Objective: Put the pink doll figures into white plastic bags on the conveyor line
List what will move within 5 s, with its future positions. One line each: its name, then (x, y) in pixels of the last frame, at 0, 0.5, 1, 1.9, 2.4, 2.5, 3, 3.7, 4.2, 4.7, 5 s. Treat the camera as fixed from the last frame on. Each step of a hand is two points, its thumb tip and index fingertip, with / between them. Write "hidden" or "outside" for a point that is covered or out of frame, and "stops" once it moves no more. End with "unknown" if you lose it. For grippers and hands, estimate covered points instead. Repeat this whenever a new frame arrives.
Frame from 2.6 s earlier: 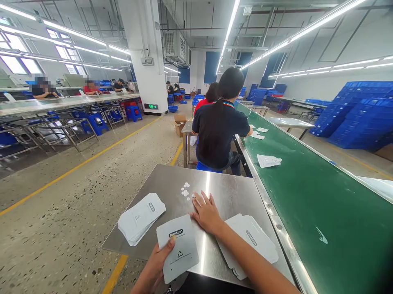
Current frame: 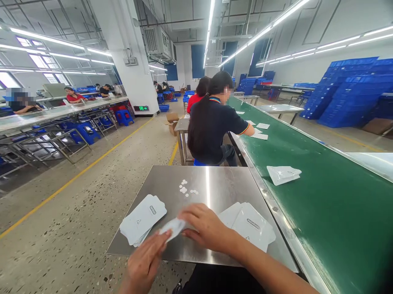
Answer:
white plastic bag: (173, 229) (177, 245) (156, 234) (209, 248) (252, 231) (247, 230) stops
white plastic bag: (142, 218) (142, 218) (142, 218) (142, 218) (142, 218) (142, 218) (142, 215) (178, 244) (160, 240) (198, 248) (198, 250)
left hand: (161, 246)/(168, 231) (175, 234)/(179, 234) (162, 231)/(162, 231) (211, 251)/(210, 241) (161, 218)/(152, 207) (154, 219)/(150, 209) (146, 226)/(147, 210) (174, 232)/(175, 227) (161, 232)/(161, 227) (200, 253)/(198, 239) (203, 254)/(205, 245)
right hand: (184, 235)/(180, 223) (187, 201)/(186, 191) (202, 265)/(194, 259) (215, 243)/(208, 240) (257, 209)/(254, 208) (256, 206)/(256, 198) (196, 205)/(192, 194) (193, 203)/(195, 191) (204, 266)/(195, 264) (202, 238)/(200, 242) (204, 257)/(196, 246)

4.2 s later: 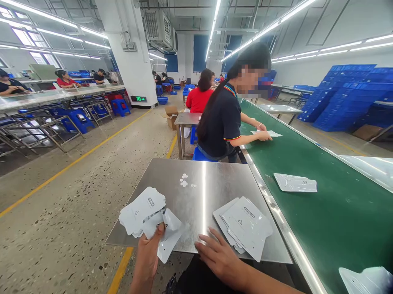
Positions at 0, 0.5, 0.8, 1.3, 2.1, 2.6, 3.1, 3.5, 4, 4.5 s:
white plastic bag: (163, 231) (204, 239) (205, 240) (242, 214) (247, 220) (247, 220) (247, 220) (247, 220) (247, 220) hidden
white plastic bag: (141, 209) (141, 209) (141, 209) (141, 209) (172, 247) (166, 232) (171, 229) (206, 233) (222, 232) (247, 219)
left hand: (162, 223)/(162, 219) (202, 244)/(200, 231) (205, 245)/(207, 236) (154, 211)/(153, 200) (171, 242)/(174, 230) (160, 226)/(158, 222) (180, 227)/(178, 225) (209, 236)/(208, 230) (189, 228)/(190, 210) (154, 211)/(156, 200)
right hand: (204, 256)/(196, 254) (209, 230)/(206, 233) (210, 248)/(203, 237) (250, 198)/(252, 188) (176, 230)/(180, 230) (193, 226)/(194, 204) (205, 246)/(200, 246) (216, 224)/(209, 222) (234, 220)/(230, 216) (242, 197)/(241, 187)

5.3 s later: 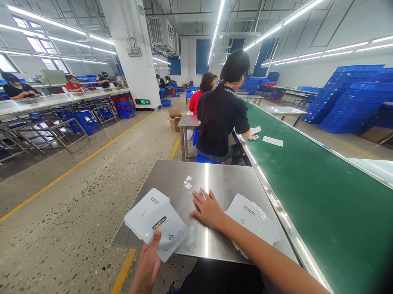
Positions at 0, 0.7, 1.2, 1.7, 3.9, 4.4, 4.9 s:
white plastic bag: (166, 231) (199, 240) (212, 243) (247, 220) (266, 225) (266, 225) hidden
white plastic bag: (144, 212) (144, 212) (144, 212) (144, 212) hidden (213, 240) (245, 221)
left hand: (159, 227)/(159, 220) (197, 244)/(194, 234) (206, 245)/(206, 235) (162, 211)/(157, 200) unknown
right hand: (191, 214)/(192, 198) (217, 230)/(216, 232) (218, 247)/(210, 240) (253, 201)/(253, 189) (205, 257)/(199, 258) (225, 232)/(220, 234) (249, 207)/(247, 202)

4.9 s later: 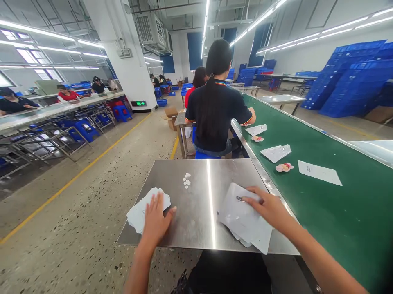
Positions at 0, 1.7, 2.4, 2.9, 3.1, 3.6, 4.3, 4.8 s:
white plastic bag: (147, 210) hidden (283, 244) (374, 269) outside outside outside hidden
white plastic bag: (319, 172) (319, 172) (319, 172) (319, 172) (319, 172) (319, 172) outside hidden
pink doll figure: (284, 167) (284, 167) (284, 167) (331, 229) (356, 232) outside hidden hidden
right hand: (245, 199)/(244, 194) (221, 227)/(217, 226) (278, 241)/(273, 239) (339, 216)/(346, 227) (382, 224)/(372, 232) outside outside outside

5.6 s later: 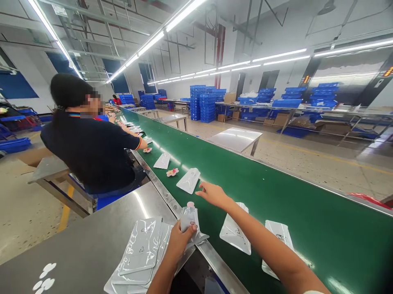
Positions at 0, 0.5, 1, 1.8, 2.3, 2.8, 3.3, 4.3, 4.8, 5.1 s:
white plastic bag: hidden hidden hidden hidden hidden hidden hidden (139, 253) (128, 231) (125, 224)
white plastic bag: (142, 246) (142, 246) (142, 246) (144, 243) (142, 257) (161, 243) (173, 248) (206, 218) stops
white plastic bag: (191, 225) (176, 239) (200, 258) (227, 224) (227, 224) (227, 224) (227, 224) (227, 224) hidden hidden
pink doll figure: (190, 206) (192, 210) (202, 236) hidden hidden hidden hidden hidden hidden hidden
pink doll figure: (173, 172) (173, 172) (173, 172) (173, 172) (173, 172) (191, 200) (160, 236) hidden hidden hidden
pink doll figure: (147, 150) (147, 150) (147, 150) (147, 150) (147, 150) (147, 150) (147, 150) (147, 150) (147, 150) (161, 175)
left hand: (197, 224)/(193, 224) (183, 240)/(179, 240) (210, 256)/(209, 241) (141, 227)/(137, 229) (145, 248)/(143, 234) (172, 242)/(172, 244) (185, 247)/(183, 239) (140, 231)/(140, 230) (139, 230)/(143, 227) (142, 233)/(147, 237)
right hand: (197, 195)/(199, 191) (192, 217)/(189, 210) (207, 235)/(201, 228) (226, 197)/(226, 188) (147, 239)/(148, 236) (196, 192)/(200, 196) (178, 224)/(181, 228) (188, 206)/(186, 196) (152, 191)/(155, 192) (168, 172)/(171, 174)

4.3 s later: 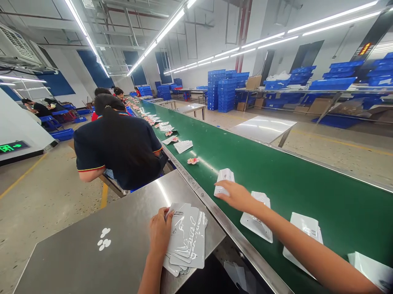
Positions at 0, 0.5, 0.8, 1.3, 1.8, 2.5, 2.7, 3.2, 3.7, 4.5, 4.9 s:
white plastic bag: hidden hidden hidden hidden hidden (181, 223) (174, 223) (179, 224) (185, 222) (193, 210) (195, 207)
white plastic bag: (184, 233) (176, 212) (173, 206) (183, 217) (200, 223) (236, 188) stops
pink doll figure: (193, 161) (193, 161) (193, 162) (179, 196) hidden hidden hidden hidden hidden hidden hidden
pink doll figure: hidden hidden hidden hidden hidden hidden hidden (194, 158) (194, 158) (209, 173) (208, 181)
left hand: (173, 213)/(172, 212) (174, 212)/(175, 209) (178, 215)/(180, 219) (195, 222)/(193, 218) (202, 225)/(201, 213) (171, 216)/(170, 215) (175, 218)/(172, 212) (178, 210)/(179, 216) (181, 210)/(176, 196) (193, 203)/(193, 206) (201, 206)/(198, 206)
right hand: (218, 195)/(215, 186) (182, 178)/(184, 180) (194, 161)/(197, 163) (187, 202)/(187, 193) (203, 214)/(203, 216) (187, 204)/(184, 195) (176, 216)/(178, 214) (184, 198)/(183, 194) (185, 199)/(185, 201) (207, 169)/(213, 172) (204, 182)/(208, 182)

